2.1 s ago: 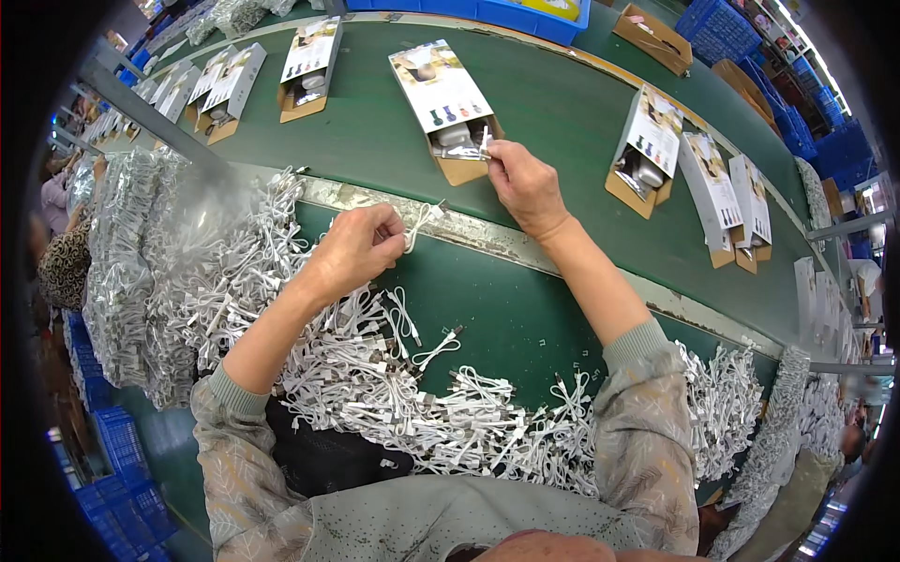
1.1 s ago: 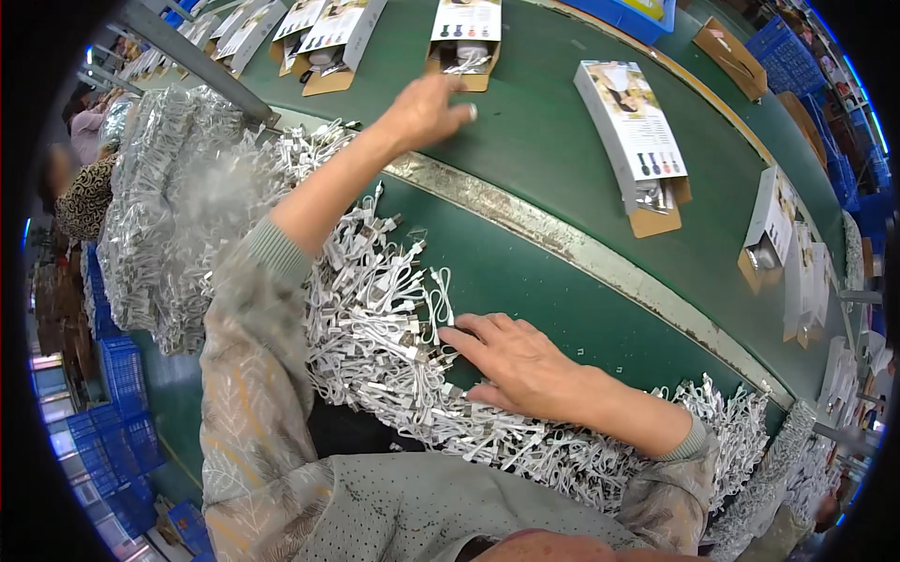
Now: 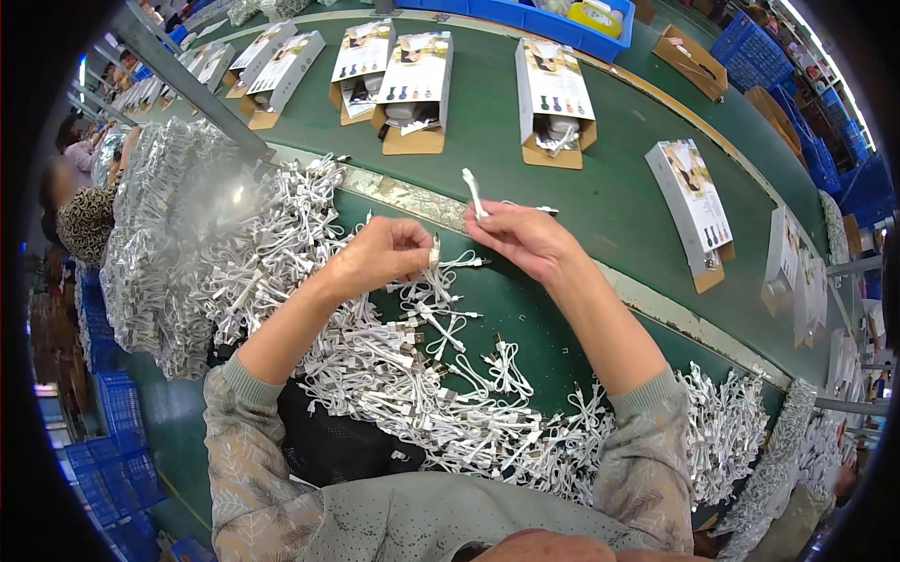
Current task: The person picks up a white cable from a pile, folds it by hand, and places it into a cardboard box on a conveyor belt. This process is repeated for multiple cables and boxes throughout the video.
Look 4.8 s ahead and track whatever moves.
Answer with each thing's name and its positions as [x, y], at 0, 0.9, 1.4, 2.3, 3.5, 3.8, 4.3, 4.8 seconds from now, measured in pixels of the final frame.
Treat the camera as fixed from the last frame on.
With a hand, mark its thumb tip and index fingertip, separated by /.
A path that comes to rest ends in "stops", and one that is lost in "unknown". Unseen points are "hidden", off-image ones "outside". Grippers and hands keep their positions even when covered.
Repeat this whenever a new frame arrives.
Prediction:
white USB cable: [541, 211] [619, 256] [507, 161] hidden hidden hidden hidden hidden
white USB cable: [435, 254] [438, 279] [420, 259] [446, 141] hidden hidden hidden hidden
white USB cable: [461, 261] [461, 261] [461, 261] [457, 254] [469, 112] hidden hidden hidden
white USB cable: hidden hidden hidden hidden [464, 269] [474, 254] [486, 265] [493, 260]
white USB cable: hidden hidden hidden [409, 264] [409, 264] [411, 222] [416, 156] hidden
left hand: [435, 258]/[428, 261] [435, 276]/[434, 268] [415, 259]/[421, 249] [441, 154]/[447, 138] [450, 132]/[449, 123] [406, 230]/[436, 216] [411, 166]/[399, 173] [478, 188]/[487, 172]
right hand: [479, 215]/[471, 207] [639, 269]/[639, 261] [511, 166]/[507, 172] [485, 271]/[491, 261] [480, 269]/[483, 264] [485, 263]/[490, 256] [503, 290]/[509, 275] [509, 275]/[515, 264]

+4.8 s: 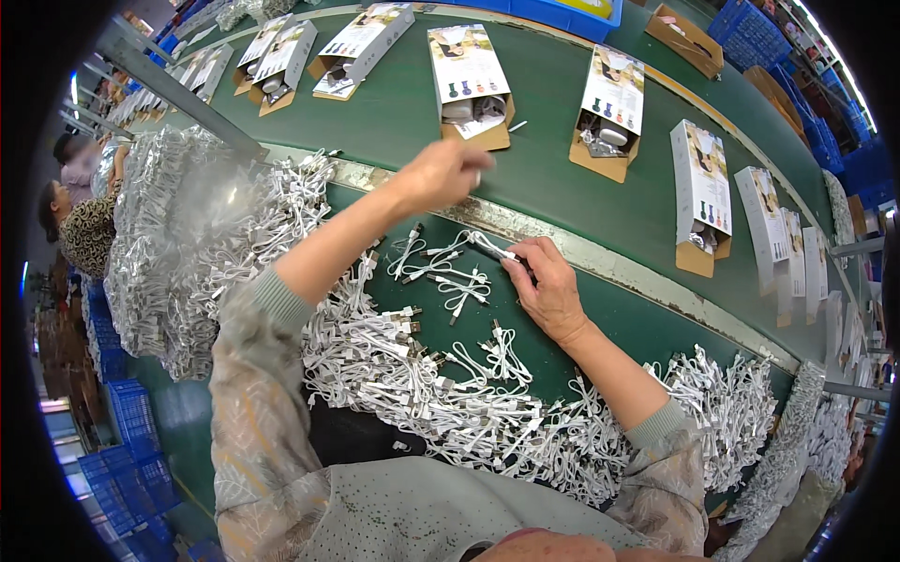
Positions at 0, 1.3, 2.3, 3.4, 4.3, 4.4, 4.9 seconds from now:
white USB cable: [408, 253] [415, 243] [479, 233] [586, 142] hidden hidden hidden
white USB cable: [440, 259] [440, 259] [440, 259] [490, 183] hidden hidden hidden
white USB cable: hidden hidden hidden [434, 302] [434, 299] [434, 302] [424, 235]
white USB cable: hidden hidden [459, 326] [459, 326] [459, 326] [459, 326] [481, 296]
left hand: [474, 177]/[483, 161] [418, 243]/[406, 234] [413, 251]/[409, 231] [454, 199]/[448, 203] [414, 290]/[421, 270] [410, 303]/[415, 287] [405, 254]/[400, 253]
right hand: [509, 263]/[515, 251] [495, 277]/[499, 261] [500, 242]/[498, 250] [599, 130]/[581, 142] [489, 308]/[487, 296] [482, 318]/[478, 306] [522, 277]/[522, 287]

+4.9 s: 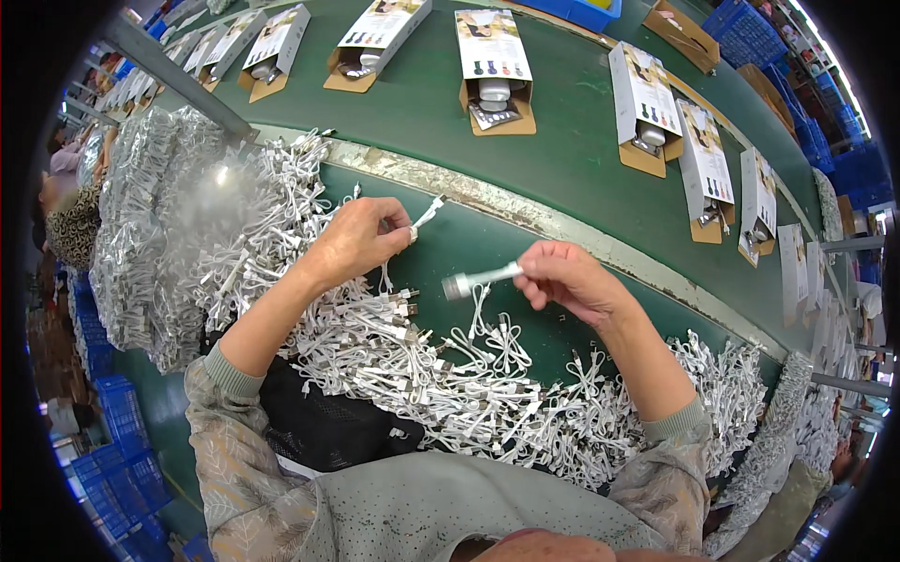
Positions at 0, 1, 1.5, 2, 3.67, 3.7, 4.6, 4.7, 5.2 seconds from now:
white USB cable: [426, 215] [444, 86] [523, 128] [523, 128] hidden hidden hidden hidden hidden
white USB cable: [478, 309] [478, 309] [478, 309] [474, 239] hidden hidden hidden hidden hidden
white USB cable: hidden [502, 340] [502, 340] [502, 340] [537, 309] [537, 309] [502, 105] [507, 108] hidden
white USB cable: hidden [512, 346] [512, 346] [512, 346] [561, 308] [561, 308] [570, 121] [568, 127] hidden
white USB cable: hidden hidden hidden hidden hidden hidden [534, 323] [534, 323] [519, 288]
left hand: [406, 235]/[399, 234] [433, 105]/[428, 113] [476, 250]/[504, 244] [452, 256]/[446, 245] [516, 311]/[504, 303] [515, 311]/[504, 303] [492, 109]/[494, 114] [505, 116]/[500, 113] [501, 299]/[496, 282]
right hand: [525, 259]/[524, 269] [552, 227]/[564, 235] [555, 231]/[569, 247] [562, 209]/[573, 221] [571, 316]/[580, 303] [570, 318]/[579, 306] [561, 118]/[554, 130] [572, 120]/[560, 142] [566, 224]/[580, 245]

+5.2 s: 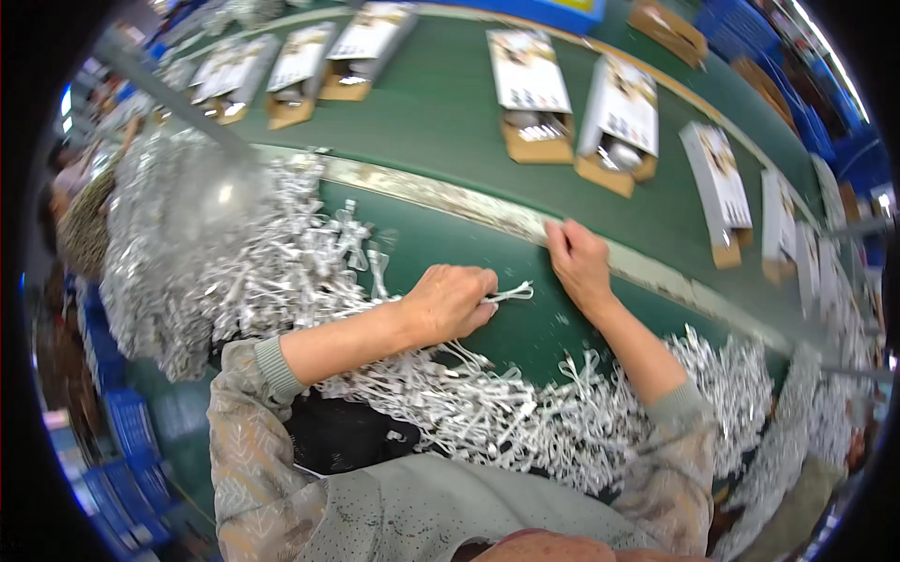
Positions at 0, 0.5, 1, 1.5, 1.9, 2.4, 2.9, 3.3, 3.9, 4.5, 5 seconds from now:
white USB cable: [509, 294] [387, 77] hidden hidden hidden hidden hidden hidden hidden hidden hidden
white USB cable: hidden hidden hidden [515, 327] [533, 319] [520, 166] [574, 154] hidden hidden hidden hidden
white USB cable: hidden hidden hidden [488, 316] [476, 293] [430, 252] [425, 117] hidden hidden hidden hidden
white USB cable: hidden hidden hidden hidden hidden [528, 305] [528, 305] [520, 299] [523, 191] hidden hidden
white USB cable: hidden hidden hidden hidden hidden hidden hidden hidden hidden [457, 257] [429, 196]
left hand: [488, 304]/[482, 288] [385, 93]/[371, 94] [449, 346]/[471, 282] [464, 330]/[469, 309] [460, 315]/[457, 289] [432, 252]/[431, 240] [403, 154]/[417, 133] [452, 133]/[464, 104] [440, 266]/[449, 258] [432, 254]/[423, 256] [417, 176]/[411, 183]
right hand: [550, 227]/[566, 248] [547, 233]/[563, 251] [525, 273]/[537, 275] [513, 345]/[518, 317] [537, 324]/[538, 301] [542, 165]/[540, 157] [587, 176]/[583, 160] [542, 299]/[547, 283] [533, 191]/[524, 202] [524, 177]/[521, 186] [476, 260]/[461, 224]

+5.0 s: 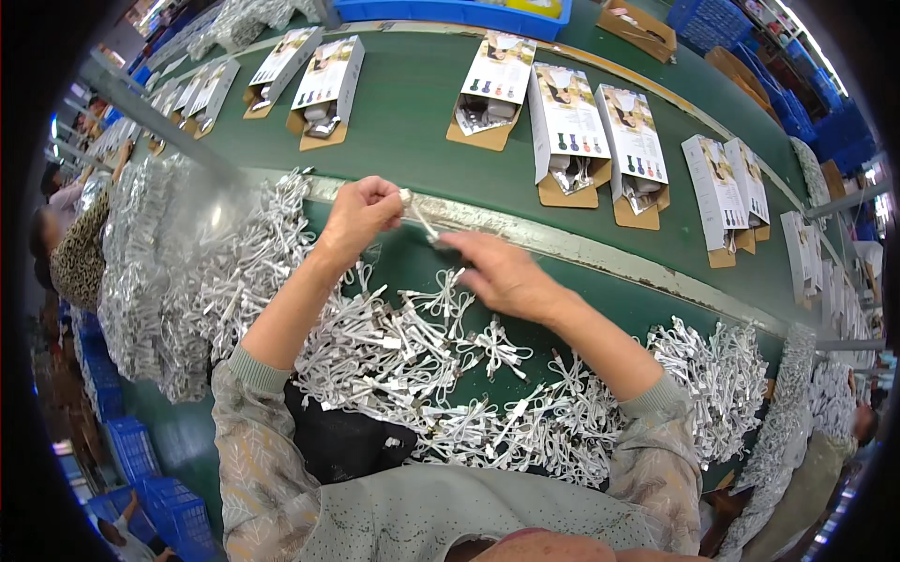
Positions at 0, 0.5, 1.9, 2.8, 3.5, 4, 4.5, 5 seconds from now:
white USB cable: [419, 215] [362, 148] hidden hidden hidden hidden hidden hidden
white USB cable: [449, 294] [462, 241] hidden hidden hidden hidden hidden hidden
white USB cable: hidden hidden [424, 296] [379, 150] [425, 129] hidden hidden hidden
white USB cable: hidden [451, 300] [451, 300] [502, 134] hidden hidden hidden hidden
white USB cable: hidden hidden hidden [475, 325] [475, 325] [481, 326] [385, 209] [390, 134]
white USB cable: hidden hidden hidden hidden [505, 351] [505, 341] [475, 196] [469, 108]
left hand: [406, 196]/[401, 203] [351, 161]/[351, 165] [411, 286]/[426, 276] [364, 173]/[356, 172] [422, 149]/[424, 138] [456, 340]/[454, 330] [377, 205]/[373, 209] [381, 132]/[377, 130]
right hand: [464, 275]/[448, 240] [492, 232]/[490, 234] [504, 274]/[500, 258] [504, 155]/[502, 158] [511, 135]/[518, 152] [518, 336]/[515, 324] [491, 220]/[491, 227] [466, 122]/[467, 126]

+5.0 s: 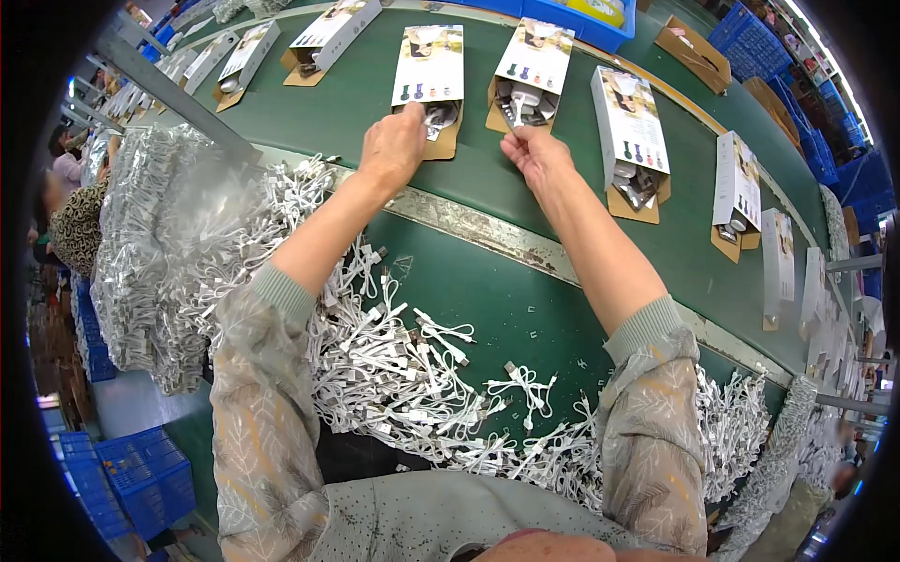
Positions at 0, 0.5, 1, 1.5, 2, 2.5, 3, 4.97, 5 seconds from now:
white USB cable: [517, 112] [555, 106] hidden hidden hidden hidden hidden hidden hidden
white USB cable: [450, 330] [450, 330] [452, 294] [470, 246] [510, 231] [528, 102] hidden hidden hidden
white USB cable: [442, 341] [442, 341] [456, 321] [452, 264] [518, 260] [535, 228] [550, 198] hidden hidden
left hand: [419, 126]/[414, 123] [423, 229]/[431, 207] [432, 317]/[427, 303] [437, 270]/[442, 264] [480, 251]/[472, 248] [519, 116]/[513, 110] [451, 202]/[441, 176] [381, 222]/[369, 207] [389, 234]/[380, 221]
right hand: [514, 128]/[513, 132] [557, 119]/[556, 131] [545, 246]/[552, 252] [536, 268]/[547, 270] [527, 269]/[536, 255] unknown

